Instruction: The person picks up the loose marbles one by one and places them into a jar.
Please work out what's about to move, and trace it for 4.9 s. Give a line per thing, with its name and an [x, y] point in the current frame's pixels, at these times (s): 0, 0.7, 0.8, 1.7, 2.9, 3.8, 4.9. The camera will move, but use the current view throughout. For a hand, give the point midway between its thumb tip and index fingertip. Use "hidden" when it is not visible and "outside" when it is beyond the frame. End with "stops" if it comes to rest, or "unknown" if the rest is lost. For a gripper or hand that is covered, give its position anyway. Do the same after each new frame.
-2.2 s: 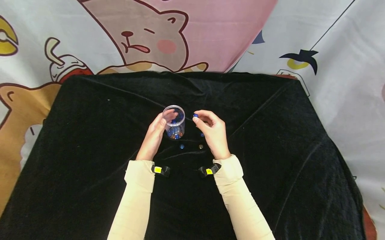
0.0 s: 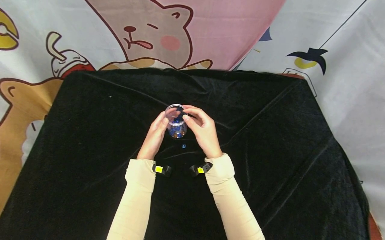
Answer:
blue glass marble: [205, 135] [205, 135] [205, 135] [205, 135] [204, 130] [195, 115] [186, 114]
right hand: [189, 113] [201, 116] [204, 118] [208, 130] [207, 131] [199, 115] [189, 114]

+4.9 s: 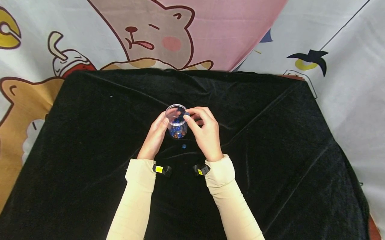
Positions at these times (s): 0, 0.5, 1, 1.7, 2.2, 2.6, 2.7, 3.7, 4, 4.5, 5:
light blue glass marble: [184, 146] [184, 146] [184, 146] [184, 146] [184, 146] [184, 146] [184, 146] [180, 145] [179, 147] [179, 146] [185, 137]
right hand: [190, 114] [188, 115] [189, 114] [196, 111] [194, 119] [193, 129] [192, 131] [181, 146] [181, 148] [182, 147] [188, 138]

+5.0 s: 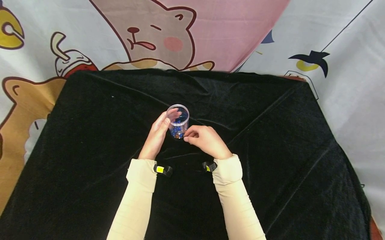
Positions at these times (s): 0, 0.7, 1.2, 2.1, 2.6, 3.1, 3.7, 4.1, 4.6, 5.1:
light blue glass marble: [186, 137] [191, 127] [193, 118] [187, 114] [183, 116] hidden hidden hidden hidden hidden
right hand: [189, 138] [194, 127] [197, 118] [191, 114] [187, 116] [187, 117] [187, 116] [190, 116] [197, 116] [202, 119]

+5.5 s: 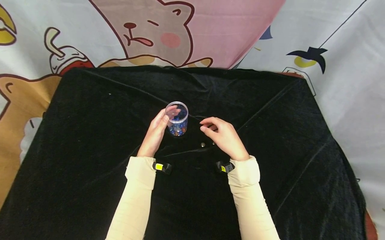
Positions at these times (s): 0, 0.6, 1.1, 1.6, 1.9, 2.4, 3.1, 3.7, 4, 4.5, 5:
dark amber glass marble: [214, 143] [214, 143] [214, 143] [212, 139] [211, 138] [208, 133] [200, 123] [194, 116] [188, 113] [179, 112] hidden
right hand: [205, 126] [213, 134] [214, 136] [213, 139] [214, 139] [212, 134] [204, 124] [198, 116] [190, 113] [182, 112] [182, 112]

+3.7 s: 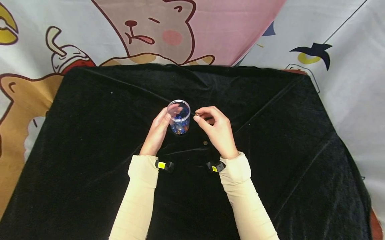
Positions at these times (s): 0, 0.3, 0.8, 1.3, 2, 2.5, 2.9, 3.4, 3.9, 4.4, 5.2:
dark amber glass marble: [197, 114] [191, 111] [181, 111] hidden hidden hidden hidden hidden hidden hidden hidden
right hand: [200, 115] [192, 112] [184, 110] [184, 111] [184, 111] [186, 110] [195, 106] [201, 115] [203, 124] [206, 132] [205, 138]

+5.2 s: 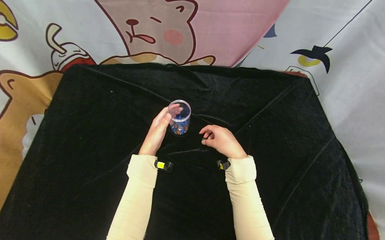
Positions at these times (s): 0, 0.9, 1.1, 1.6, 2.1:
olive yellow glass marble: [204, 140] [201, 130] [201, 127] [200, 118] [196, 114]
right hand: [205, 138] [205, 131] [205, 128] [203, 119] [200, 114]

